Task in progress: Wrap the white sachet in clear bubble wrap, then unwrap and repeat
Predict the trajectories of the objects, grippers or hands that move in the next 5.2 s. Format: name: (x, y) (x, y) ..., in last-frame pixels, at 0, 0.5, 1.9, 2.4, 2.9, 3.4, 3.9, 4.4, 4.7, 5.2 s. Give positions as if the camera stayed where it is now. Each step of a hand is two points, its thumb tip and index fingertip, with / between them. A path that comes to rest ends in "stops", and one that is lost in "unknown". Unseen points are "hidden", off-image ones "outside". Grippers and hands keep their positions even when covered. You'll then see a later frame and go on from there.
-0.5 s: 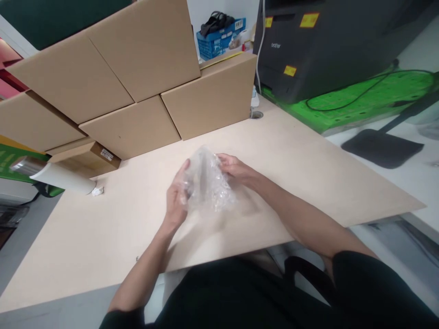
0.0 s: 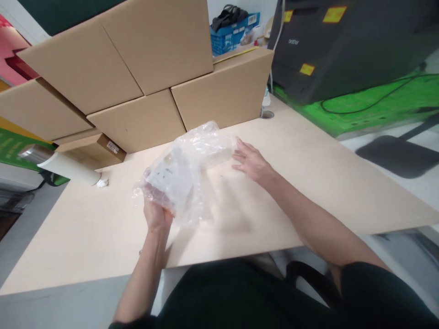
white sachet with yellow circles: (168, 178) (185, 182) (190, 193) (159, 200) (161, 201) (158, 204) (169, 201) (189, 192) (190, 195) (216, 183)
clear bubble wrap sheet: (187, 170) (207, 185) (209, 185) (209, 189) (210, 187) (204, 187) (195, 191) (210, 180) (212, 179) (220, 173)
left hand: (145, 179)/(153, 167) (172, 185)/(173, 170) (174, 198)/(173, 208) (143, 202)/(139, 208) (141, 209)/(138, 207) (138, 209)/(135, 216) (148, 199)/(170, 191) (209, 206)/(212, 197) (182, 194)/(171, 181) (218, 187)/(222, 175)
right hand: (236, 140)/(234, 140) (220, 167)/(226, 155) (243, 156)/(249, 145) (242, 157)/(249, 145) (235, 147)/(237, 132) (156, 219)/(155, 210) (172, 200)/(167, 198) (209, 189)/(205, 184) (193, 188)/(193, 188) (223, 175)/(213, 176)

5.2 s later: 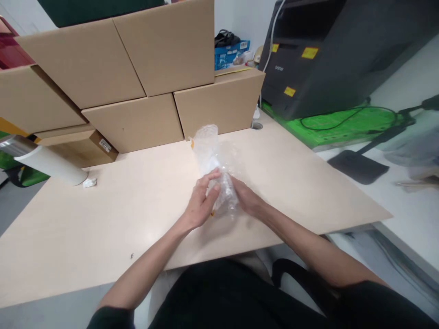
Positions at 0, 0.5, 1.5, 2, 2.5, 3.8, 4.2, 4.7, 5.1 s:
white sachet with yellow circles: (216, 183) (221, 178) (226, 195) (207, 189) (191, 189) (194, 184) (195, 185) (195, 186) (192, 183)
clear bubble wrap sheet: (219, 174) (229, 172) (226, 186) (205, 196) (188, 198) (192, 184) (194, 184) stops
left hand: (219, 186)/(222, 175) (242, 196)/(245, 187) (218, 193)/(208, 162) (177, 184)/(183, 175) (165, 174)/(169, 173) (183, 191)/(164, 169) (194, 205)/(190, 179) (195, 206)/(189, 178) (206, 204)/(205, 182)
right hand: (223, 175)/(212, 177) (250, 173)/(247, 174) (231, 177)/(233, 171) (212, 166)/(219, 159) (197, 179)/(201, 158) (196, 180)/(208, 164) (198, 196)/(193, 175) (197, 195)/(193, 175) (213, 162)/(214, 160)

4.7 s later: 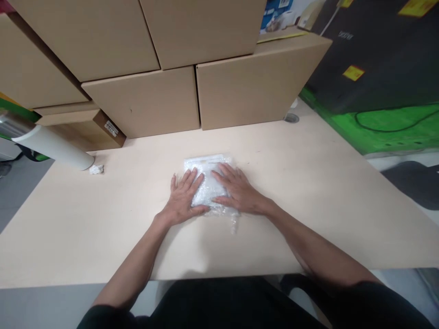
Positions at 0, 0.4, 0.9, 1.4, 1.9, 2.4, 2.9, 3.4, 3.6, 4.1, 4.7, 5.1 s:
white sachet with yellow circles: (209, 182) (205, 178) (192, 174) (167, 188) (173, 197) (182, 198) (199, 197) (198, 197) (199, 194) (165, 194) (150, 198) (151, 199)
clear bubble wrap sheet: (212, 186) (215, 184) (209, 182) (196, 187) (200, 191) (204, 193) (202, 190) (190, 197) stops
left hand: (209, 209)/(205, 175) (222, 208)/(224, 183) (178, 187)/(181, 170) (151, 206)/(120, 194) (143, 221)/(128, 202) (162, 231)/(168, 215) (120, 236)/(98, 228) (172, 226)/(180, 233) (182, 222)/(185, 218) (141, 218)/(141, 206) (119, 223)/(124, 212) (121, 221)/(117, 213)
right hand: (214, 199)/(209, 172) (236, 161)/(236, 155) (234, 166)/(233, 154) (245, 160)/(248, 154) (245, 159)/(243, 150) (229, 182)/(225, 165) (252, 163)/(256, 161) (217, 191)/(217, 187) (210, 198)/(211, 189) (166, 212)/(171, 195) (150, 220)/(153, 204) (142, 218)/(141, 207)

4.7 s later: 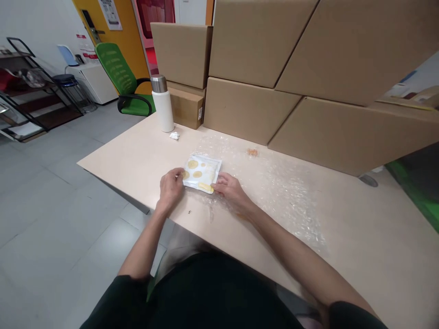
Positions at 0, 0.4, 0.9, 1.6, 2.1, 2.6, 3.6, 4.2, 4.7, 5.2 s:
white sachet with yellow circles: (202, 173) (201, 174) (200, 172) (234, 179) (232, 180) (272, 186) (275, 184) (270, 201) (258, 184) (256, 186)
clear bubble wrap sheet: (250, 188) (249, 187) (248, 181) (263, 181) (269, 181) (285, 179) (281, 178) (276, 209) (263, 191) (261, 194)
left hand: (180, 175)/(184, 170) (180, 175)/(177, 169) (187, 168)/(184, 173) (237, 201)/(252, 191) (231, 183)/(219, 164) (287, 186)/(287, 177) (289, 209)/(295, 202) (260, 169)/(272, 176) (255, 174)/(253, 158) (256, 202)/(258, 168)
right hand: (211, 185)/(212, 176) (202, 181)/(200, 174) (198, 175)/(197, 176) (261, 176)/(244, 183) (248, 175)/(241, 184) (294, 167)/(266, 178) (285, 172)/(293, 176) (304, 182)/(297, 184) (275, 175)/(279, 163) (262, 200)/(267, 170)

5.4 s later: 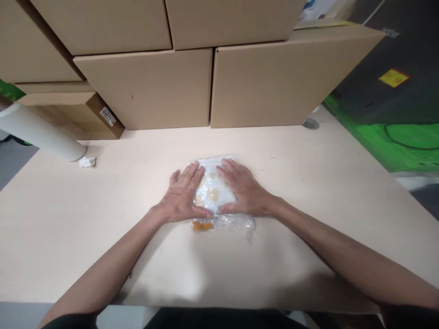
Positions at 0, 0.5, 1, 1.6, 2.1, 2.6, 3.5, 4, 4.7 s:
white sachet with yellow circles: (213, 188) (213, 184) (213, 190) (218, 185) (178, 173) (180, 173) (185, 173) (148, 194) (149, 214)
clear bubble wrap sheet: (220, 196) (219, 191) (219, 192) (227, 194) (210, 165) (221, 169) (241, 176) (226, 178) (218, 194)
left hand: (212, 217)/(205, 168) (212, 208)/(205, 170) (225, 231)/(220, 185) (201, 205)/(204, 177) (161, 174)/(171, 171) unknown
right hand: (218, 212)/(214, 168) (213, 204)/(215, 164) (239, 172)/(242, 164) (245, 181)/(245, 166) (282, 154)/(283, 152) (254, 186)/(251, 154) (284, 166)/(291, 146) (285, 164)/(290, 146) (165, 208)/(170, 202)

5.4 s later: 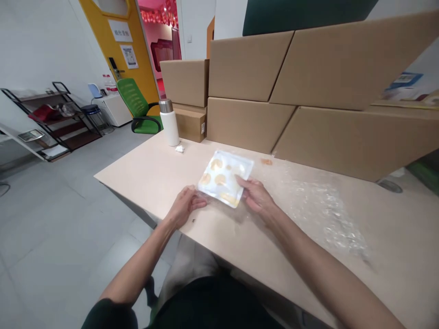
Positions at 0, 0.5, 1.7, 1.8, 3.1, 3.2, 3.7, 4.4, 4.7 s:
white sachet with yellow circles: (225, 177) (228, 180) (212, 182) (212, 181) (246, 189) (247, 189) (257, 187) (290, 198) (288, 197)
clear bubble wrap sheet: (274, 201) (274, 198) (264, 194) (264, 194) (277, 190) (278, 190) (284, 191) (297, 192) (295, 190)
left hand: (198, 186)/(196, 192) (201, 194)/(200, 190) (202, 191)/(199, 192) (202, 191)/(199, 192) (267, 219)/(265, 204) (266, 220)/(264, 204) (252, 180)/(243, 169) (315, 224)/(316, 213) (312, 225)/(313, 213)
right hand: (233, 177)/(235, 176) (234, 179)/(235, 177) (221, 180)/(223, 172) (221, 177)/(222, 170) (263, 193)/(258, 191) (262, 190)/(256, 190) (272, 182)/(257, 188) (326, 198)/(318, 199) (317, 187)/(311, 189)

